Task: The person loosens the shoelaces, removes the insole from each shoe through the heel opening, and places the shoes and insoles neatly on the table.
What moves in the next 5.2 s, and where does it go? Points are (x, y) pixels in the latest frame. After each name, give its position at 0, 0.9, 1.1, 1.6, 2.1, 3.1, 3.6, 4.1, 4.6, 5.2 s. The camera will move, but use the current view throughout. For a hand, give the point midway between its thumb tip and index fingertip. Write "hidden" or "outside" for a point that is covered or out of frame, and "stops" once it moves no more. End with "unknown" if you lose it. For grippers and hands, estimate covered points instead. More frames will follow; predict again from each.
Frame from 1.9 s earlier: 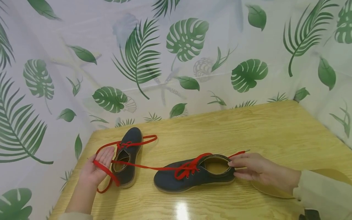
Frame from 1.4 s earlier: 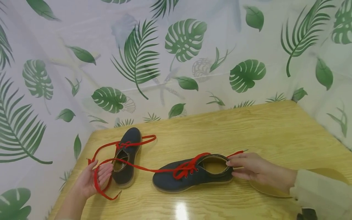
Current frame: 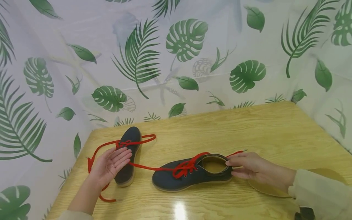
red shoelace: (158, 169) (158, 169) (158, 169) (158, 169) (186, 166) (177, 160) (165, 156) (159, 144) (149, 146) (143, 158)
left hand: (131, 143) (183, 134) (193, 137) (207, 147) (207, 148) (180, 126) (159, 120) (134, 113) (110, 117) (110, 142)

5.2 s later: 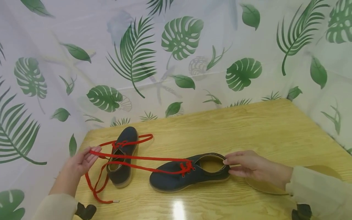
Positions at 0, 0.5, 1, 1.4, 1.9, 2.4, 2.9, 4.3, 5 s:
left hand: (106, 143) (108, 150) (118, 150) (136, 152) (152, 159) (171, 165) (188, 167) (195, 162) (195, 159)

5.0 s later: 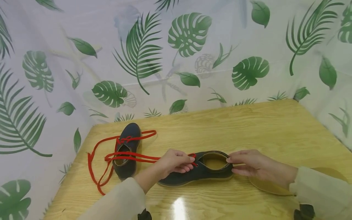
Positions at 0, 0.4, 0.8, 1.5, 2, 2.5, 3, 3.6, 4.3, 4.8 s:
left hand: (198, 157) (193, 155) (196, 155) (192, 154) (196, 152) (190, 146) (192, 146) (194, 147) (190, 143) (198, 147)

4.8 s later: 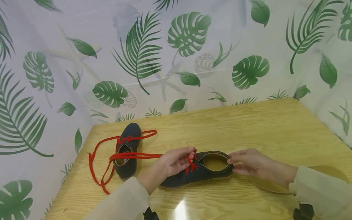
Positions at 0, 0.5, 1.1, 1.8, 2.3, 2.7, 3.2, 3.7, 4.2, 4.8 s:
red shoelace: (152, 156) (152, 158) (153, 156) (150, 151) (148, 145) (144, 144) (138, 146) stops
left hand: (198, 146) (196, 141) (183, 139) (169, 135) (152, 132) (148, 130) (127, 130) (123, 129) (117, 126) (119, 127)

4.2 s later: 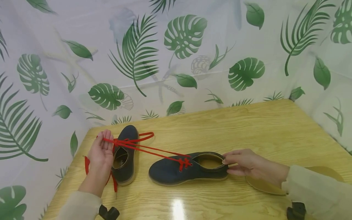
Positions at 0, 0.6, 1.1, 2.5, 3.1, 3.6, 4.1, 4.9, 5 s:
red shoelace: (133, 146) (133, 147) (131, 151) (134, 163) stops
left hand: (114, 128) (115, 129) (99, 133) (83, 145) (106, 130) (139, 131) (171, 148) (182, 162) (182, 163)

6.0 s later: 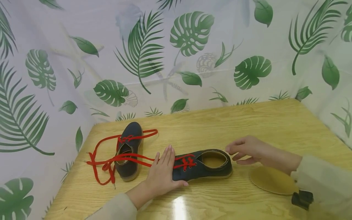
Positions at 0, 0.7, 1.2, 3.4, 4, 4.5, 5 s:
right hand: (227, 146) (211, 148) (210, 154) (211, 156) (208, 146) (214, 143) (222, 141)

